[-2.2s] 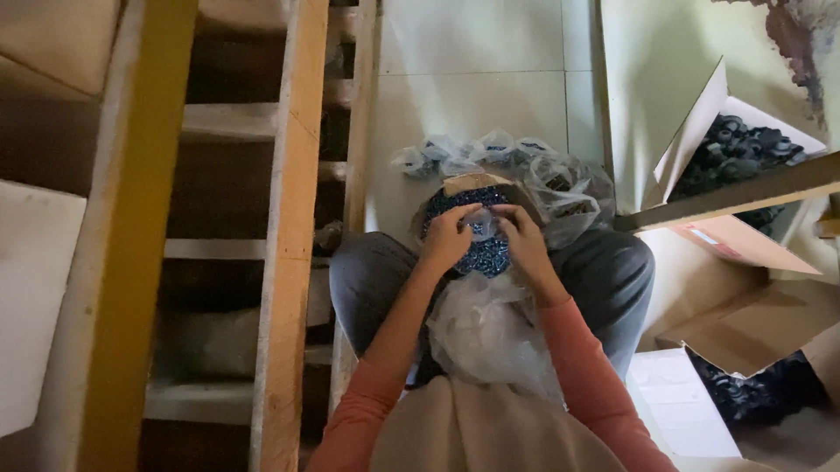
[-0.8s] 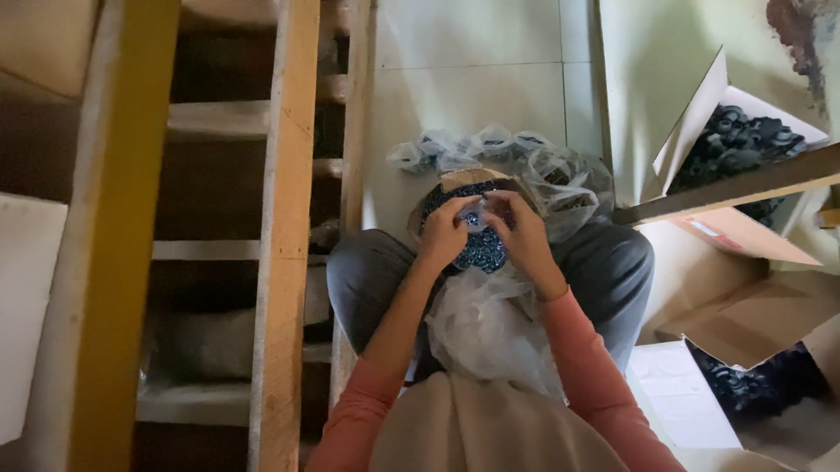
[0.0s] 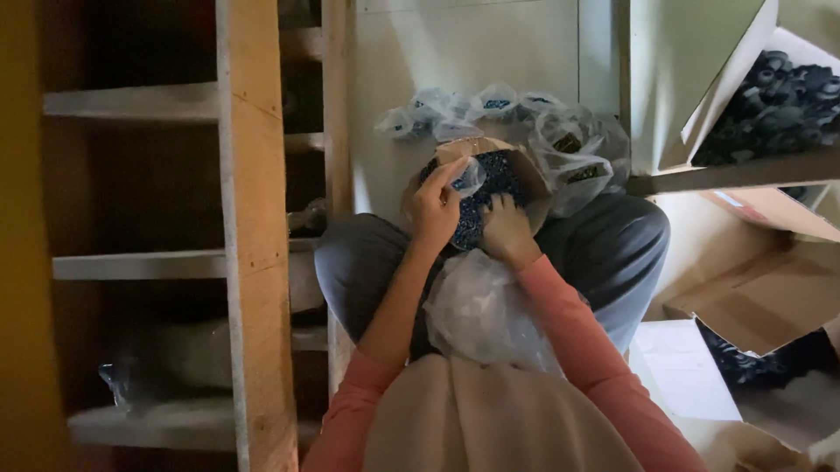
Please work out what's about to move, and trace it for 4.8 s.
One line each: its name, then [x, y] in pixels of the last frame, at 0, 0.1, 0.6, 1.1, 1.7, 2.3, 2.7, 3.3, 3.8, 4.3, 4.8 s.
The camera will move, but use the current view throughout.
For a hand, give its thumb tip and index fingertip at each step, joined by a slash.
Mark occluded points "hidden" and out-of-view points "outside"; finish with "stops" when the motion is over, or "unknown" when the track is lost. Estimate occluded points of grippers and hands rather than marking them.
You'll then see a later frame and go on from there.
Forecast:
small clear plastic bag: [467, 177] [468, 176] [474, 181] [475, 189] [477, 192] [478, 197] stops
left hand: [446, 181]/[468, 155] [447, 179]/[469, 153] [453, 187]/[473, 156] [453, 190]/[475, 163] [453, 193]/[478, 166] [457, 197]/[481, 170] [457, 200]/[481, 172] [456, 199]/[481, 173] [456, 200]/[480, 174] [458, 200]/[481, 173] [457, 199]/[474, 172]
right hand: [479, 222]/[486, 210] [483, 234]/[485, 216] [484, 236]/[480, 217] [476, 238]/[469, 230] [505, 208]/[490, 209] [500, 194]/[491, 185] [519, 207]/[505, 192] [517, 216]/[504, 212] [487, 193]/[479, 184] [517, 208]/[505, 202] [494, 197]/[476, 178]

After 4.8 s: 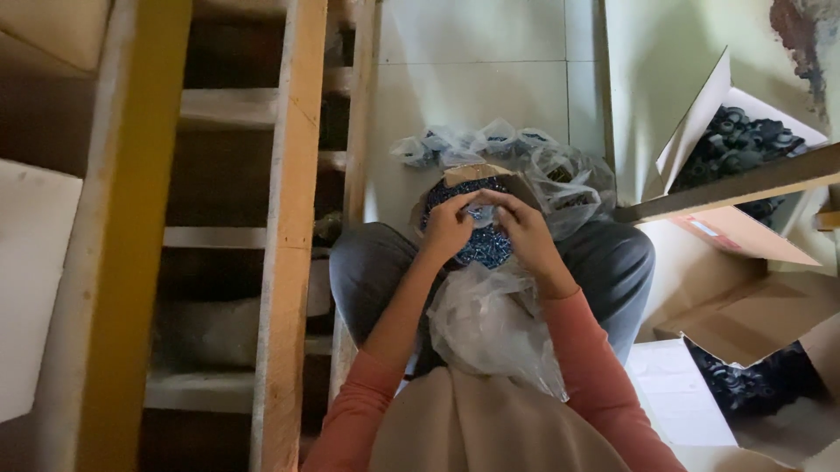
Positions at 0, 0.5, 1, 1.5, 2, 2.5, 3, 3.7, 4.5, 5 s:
right hand: [498, 206]/[482, 190] [516, 207]/[512, 206] [503, 215]/[507, 202] [516, 224]/[514, 200] [485, 206]/[487, 181] [502, 224]/[502, 219] [476, 256]/[486, 234] [471, 248]/[468, 242] [512, 220]/[504, 225] [490, 204]/[488, 205]

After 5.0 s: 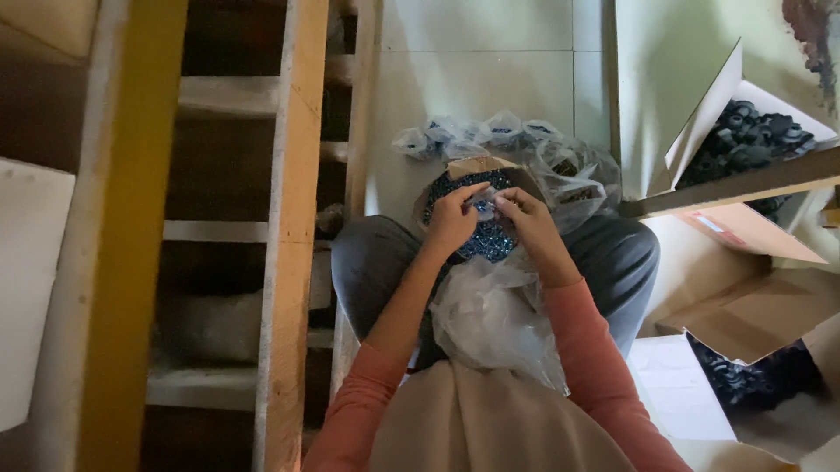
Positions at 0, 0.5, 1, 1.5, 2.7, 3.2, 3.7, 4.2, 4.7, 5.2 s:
right hand: [495, 199]/[493, 200] [510, 196]/[499, 194] [495, 203]/[490, 193] [520, 209]/[511, 211] [501, 203]/[490, 186] [525, 205]/[516, 192] [528, 196]/[514, 187] [499, 196]/[494, 180] [529, 209]/[521, 199] [500, 188]/[484, 184]

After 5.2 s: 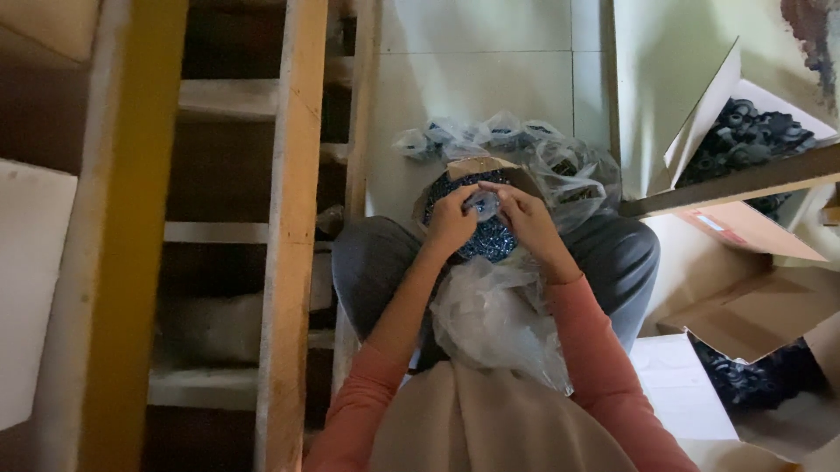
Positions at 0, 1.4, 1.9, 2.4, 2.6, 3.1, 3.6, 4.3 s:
right hand: [501, 188]/[485, 184] [492, 195]/[487, 182] [515, 192]/[500, 176] [517, 185]/[510, 179] [504, 196]/[504, 198] [510, 199]/[493, 184] [519, 196]/[507, 168] [504, 191]/[501, 167]

